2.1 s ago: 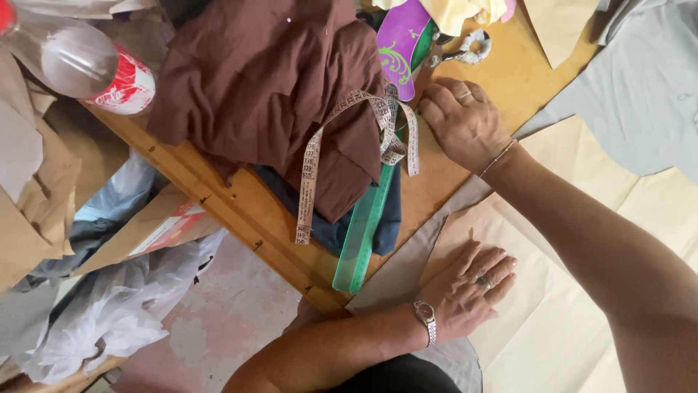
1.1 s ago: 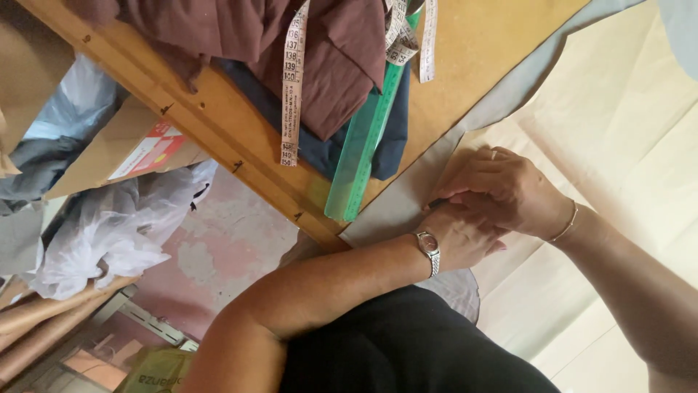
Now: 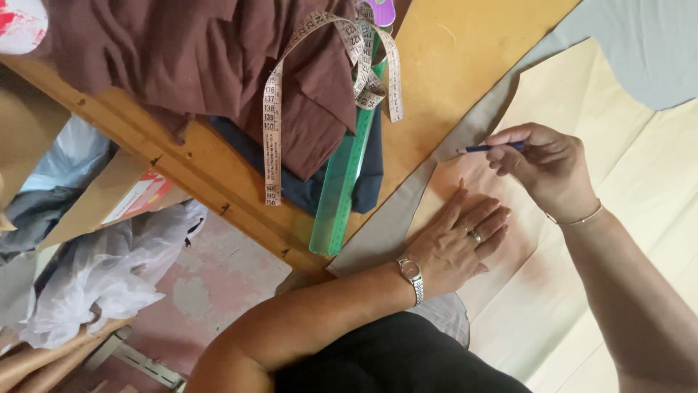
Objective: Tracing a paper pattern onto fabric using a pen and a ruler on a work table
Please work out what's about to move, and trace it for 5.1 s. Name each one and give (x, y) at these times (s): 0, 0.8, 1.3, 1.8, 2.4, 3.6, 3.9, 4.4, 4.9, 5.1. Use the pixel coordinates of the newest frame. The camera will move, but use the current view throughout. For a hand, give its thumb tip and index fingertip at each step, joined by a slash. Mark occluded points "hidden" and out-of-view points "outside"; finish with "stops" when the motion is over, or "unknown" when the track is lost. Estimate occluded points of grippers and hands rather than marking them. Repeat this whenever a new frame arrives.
blue pencil: (491, 147) (471, 158) (502, 143) (530, 106) (550, 59) (571, 72) (598, 57) (648, 82) (616, 84) (609, 64)
left hand: (486, 272)/(506, 227) (502, 252)/(492, 233) (487, 245)/(508, 215) (482, 254)/(510, 185) (482, 250)/(517, 181) (534, 173)/(548, 108) (533, 172)/(549, 108) (535, 171)/(548, 110) (579, 149)/(616, 81) (577, 150)/(616, 74)
right hand: (495, 150)/(491, 142) (470, 159)/(469, 152) (498, 150)/(498, 136) (528, 111)/(527, 105) (541, 65)/(546, 51) (555, 73)/(560, 65) (586, 66)/(590, 58) (655, 85)/(654, 82) (612, 87)/(616, 82) (607, 67)/(610, 61)

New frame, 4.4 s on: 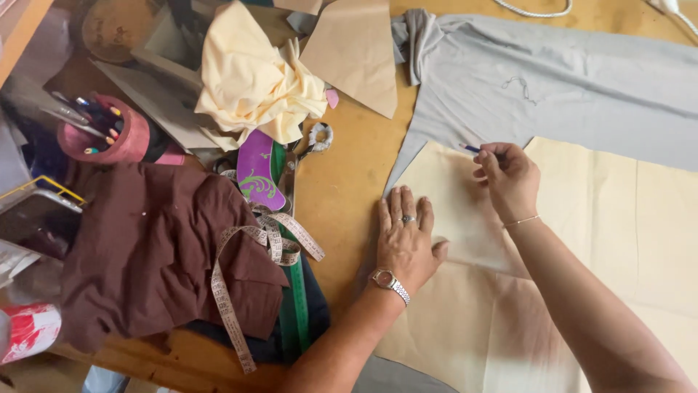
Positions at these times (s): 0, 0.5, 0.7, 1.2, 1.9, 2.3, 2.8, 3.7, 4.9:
blue pencil: (480, 152) (467, 158) (453, 149) (474, 157) (514, 168) (512, 167) (528, 160) (541, 146) (486, 338)
left hand: (444, 245)/(424, 201) (469, 213)/(457, 162) (466, 215)/(453, 159) (474, 214)/(461, 163) (477, 212)/(466, 166) (478, 213)/(466, 166) (478, 212)/(466, 165) (478, 212)/(466, 167) (476, 212)/(463, 172)
right hand: (485, 153)/(485, 149) (465, 161)/(467, 156) (453, 152)/(452, 146) (473, 161)/(475, 157) (511, 172)/(511, 166) (513, 172)/(514, 167) (532, 165)/(534, 161) (544, 151)/(544, 150) (470, 371)/(478, 346)

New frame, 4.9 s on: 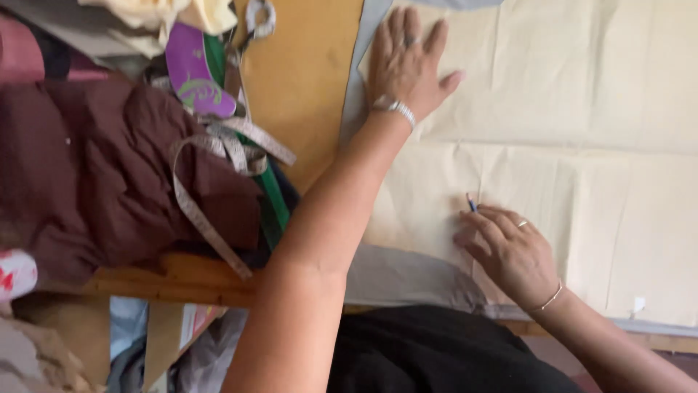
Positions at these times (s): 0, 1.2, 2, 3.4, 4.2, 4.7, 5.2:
blue pencil: (472, 206) (372, 250) (438, 263) (487, 297) (506, 311) (548, 321) (534, 316)
left hand: (460, 74)/(442, 23) (426, 218)/(456, 191) (423, 217)/(452, 191) (503, 269)/(521, 248) (495, 285)/(529, 253) (496, 289)/(529, 258) (509, 279)/(564, 272)
right hand: (457, 240)/(465, 215) (384, 256)/(372, 248) (448, 267)/(437, 261) (496, 304)/(489, 294) (513, 315)/(508, 309) (554, 328)/(549, 320) (538, 320)/(537, 314)

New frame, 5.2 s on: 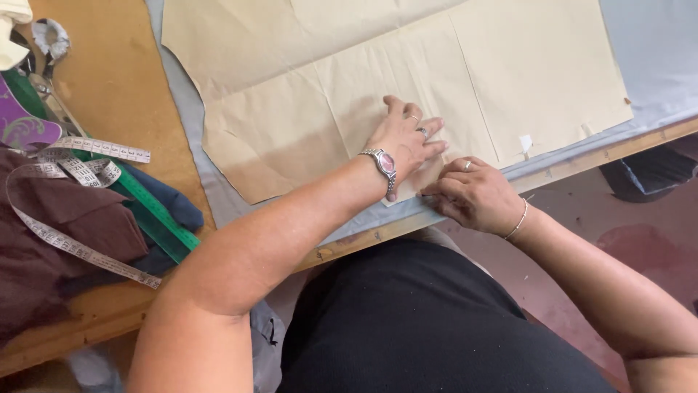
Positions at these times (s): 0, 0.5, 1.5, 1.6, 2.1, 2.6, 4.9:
blue pencil: (426, 196) (474, 179) (524, 166) (533, 166) (555, 153) (603, 138) hidden
left hand: (403, 177)/(446, 147) (379, 198)/(460, 148) (377, 201)/(461, 150) (377, 199)/(460, 151) (380, 199)/(462, 150) (385, 203)/(460, 151) outside
right hand: (430, 198)/(429, 194) (481, 177)/(477, 177) (533, 167)/(525, 165) (541, 164)/(534, 162) (563, 152)/(557, 150) (611, 134)/(604, 134) unknown

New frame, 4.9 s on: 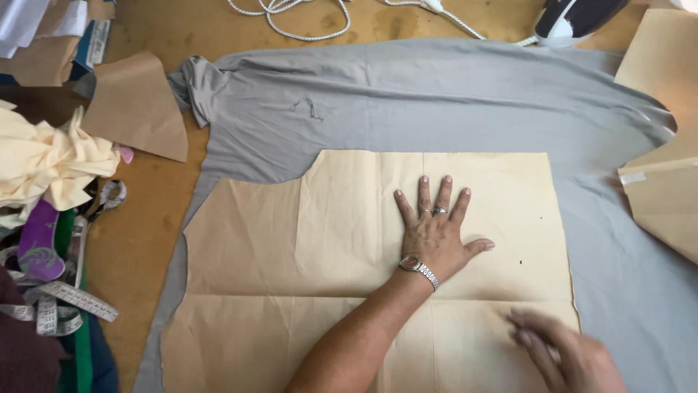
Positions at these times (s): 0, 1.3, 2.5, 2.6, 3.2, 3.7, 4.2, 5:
blue pencil: hidden (495, 150) (574, 195) (558, 178) (546, 171) (558, 234) (575, 302) (584, 344)
left hand: (494, 243)/(467, 191) (483, 236)/(462, 187) (532, 253)/(530, 198) (546, 271)/(543, 205) (546, 291)/(544, 207) (543, 287)/(547, 205) (549, 297)/(547, 203) (550, 299)/(558, 214)

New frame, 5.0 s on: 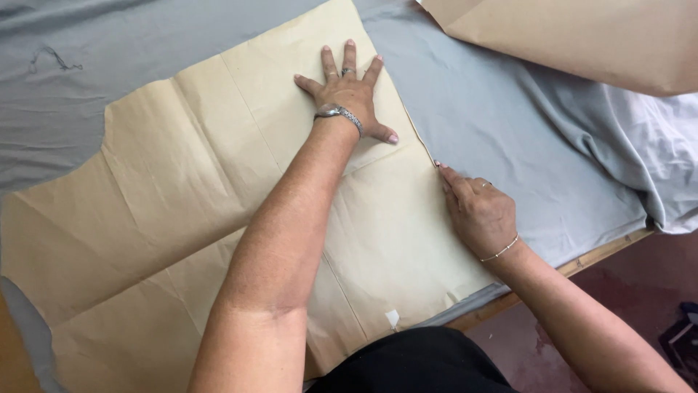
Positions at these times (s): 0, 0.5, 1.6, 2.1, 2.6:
blue pencil: (440, 168) (477, 248) hidden hidden hidden
left hand: (397, 145)/(378, 57) (402, 147)/(383, 61) (248, 381)/(243, 378) outside outside
right hand: (448, 181)/(443, 168) (489, 263)/(486, 248) unknown

